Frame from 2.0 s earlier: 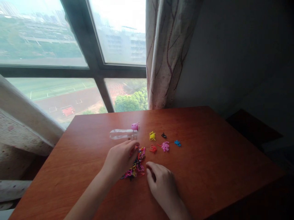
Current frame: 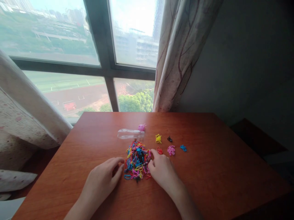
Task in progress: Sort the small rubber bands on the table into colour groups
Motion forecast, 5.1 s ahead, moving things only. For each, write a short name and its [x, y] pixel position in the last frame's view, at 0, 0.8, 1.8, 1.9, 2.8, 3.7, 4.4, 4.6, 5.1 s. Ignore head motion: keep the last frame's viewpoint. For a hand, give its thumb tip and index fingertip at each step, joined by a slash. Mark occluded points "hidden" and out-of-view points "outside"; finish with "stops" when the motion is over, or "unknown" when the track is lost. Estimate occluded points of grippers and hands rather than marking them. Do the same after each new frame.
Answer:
blue rubber band: [127, 177] [127, 177] [126, 178] [127, 179] [136, 177] [184, 148] hidden hidden hidden
left hand: [123, 165]/[125, 165] [123, 166]/[126, 165] [126, 179]/[129, 179] [126, 179]/[130, 178] [133, 182]/[136, 184] [132, 182]/[134, 186] [134, 184]/[139, 186] [140, 185]/[145, 185] [142, 181]/[146, 184]
right hand: [153, 161]/[150, 154] [154, 164]/[151, 158] [152, 173]/[149, 176] [151, 174]/[149, 176] [141, 187]/[137, 179] [187, 149]/[186, 149] [179, 156]/[177, 155] [166, 164]/[162, 164] [162, 169]/[157, 170]

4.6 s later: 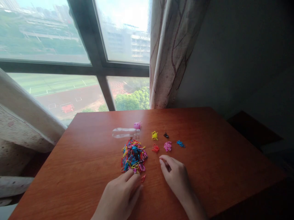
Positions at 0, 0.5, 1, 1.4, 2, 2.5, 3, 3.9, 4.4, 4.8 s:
red rubber band: [143, 178] [144, 177] [151, 158] [158, 151] [159, 151] hidden hidden hidden hidden hidden
left hand: [137, 183]/[141, 183] [138, 179]/[143, 181] [147, 157]/[148, 161] [154, 147]/[155, 149] [143, 155]/[145, 156] [124, 171]/[127, 174] [127, 177]/[132, 179] [127, 178]/[133, 179] [128, 177]/[134, 176] [130, 177]/[133, 170]
right hand: [163, 161]/[159, 161] [158, 166]/[154, 167] [158, 167]/[153, 168] [158, 167]/[153, 168] [167, 157]/[165, 155] [163, 155]/[161, 156] [151, 163]/[149, 164] [150, 159]/[147, 159] [146, 165]/[144, 165] [142, 169]/[139, 170]

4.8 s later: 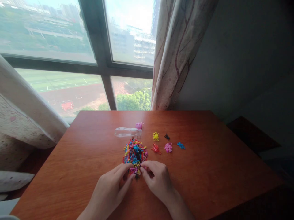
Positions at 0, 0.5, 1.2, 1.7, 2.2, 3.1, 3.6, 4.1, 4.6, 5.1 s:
black rubber band: [140, 167] [137, 169] [135, 169] [164, 144] [166, 135] hidden hidden hidden hidden hidden
left hand: [132, 175]/[134, 168] [132, 174]/[135, 173] [129, 172]/[131, 171] [127, 172]/[130, 170] [126, 166]/[129, 158] [127, 177]/[132, 178] [127, 176]/[133, 174] [127, 174]/[131, 172] [127, 174]/[132, 171] [127, 175]/[131, 174]
right hand: [143, 168]/[140, 169] [139, 172]/[137, 169] [140, 171]/[137, 171] [164, 145]/[161, 144] [169, 138]/[167, 136] [150, 170]/[146, 171] stops

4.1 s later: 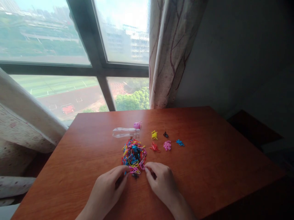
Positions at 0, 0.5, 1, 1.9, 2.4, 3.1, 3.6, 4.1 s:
pink rubber band: [131, 170] [131, 170] [131, 171] [156, 158] [169, 142] hidden hidden hidden
left hand: [126, 174]/[130, 172] [126, 174]/[131, 171] [126, 175]/[131, 174] [149, 158]/[151, 159] [164, 144]/[165, 146] [132, 166]/[134, 167] [129, 178]/[134, 180] [129, 178]/[134, 180]
right hand: [149, 170]/[144, 170] [148, 171]/[143, 171] [148, 170]/[143, 170] [149, 170]/[147, 175] [149, 170]/[145, 173] [148, 170]/[143, 170] [145, 176]/[141, 178] [145, 174]/[142, 177]

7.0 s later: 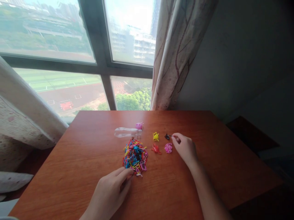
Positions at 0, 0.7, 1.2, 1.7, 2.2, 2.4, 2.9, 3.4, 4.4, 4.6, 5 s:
yellow rubber band: hidden hidden [134, 168] [136, 166] [136, 165] [136, 164] [138, 161] [155, 133] hidden hidden hidden
left hand: [129, 177]/[134, 175] [128, 178]/[135, 175] [127, 175]/[133, 171] [131, 171]/[134, 170] [130, 171]/[134, 170] [131, 168]/[133, 168] [133, 164]/[134, 164] [151, 132]/[151, 135] [130, 168]/[133, 169] [130, 173]/[135, 173] [131, 177]/[138, 176]
right hand: [174, 137]/[172, 138] [168, 147]/[163, 146] [152, 170]/[147, 170] [152, 170]/[147, 171] [152, 170]/[147, 171] [152, 170]/[147, 171] [152, 170]/[147, 170] [152, 170]/[146, 171] [151, 170]/[146, 171] [148, 172]/[146, 172] [147, 166]/[144, 168]

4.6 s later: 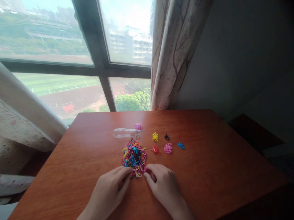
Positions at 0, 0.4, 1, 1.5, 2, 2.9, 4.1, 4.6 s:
pink rubber band: [142, 170] [142, 166] [144, 169] [143, 168] [143, 168] [170, 149] hidden hidden
right hand: [148, 174]/[146, 173] [147, 167]/[143, 169] [148, 167]/[147, 172] [149, 171]/[145, 167] [148, 171]/[144, 171] [171, 150]/[171, 152] [150, 170]/[148, 174] [150, 170]/[148, 174]

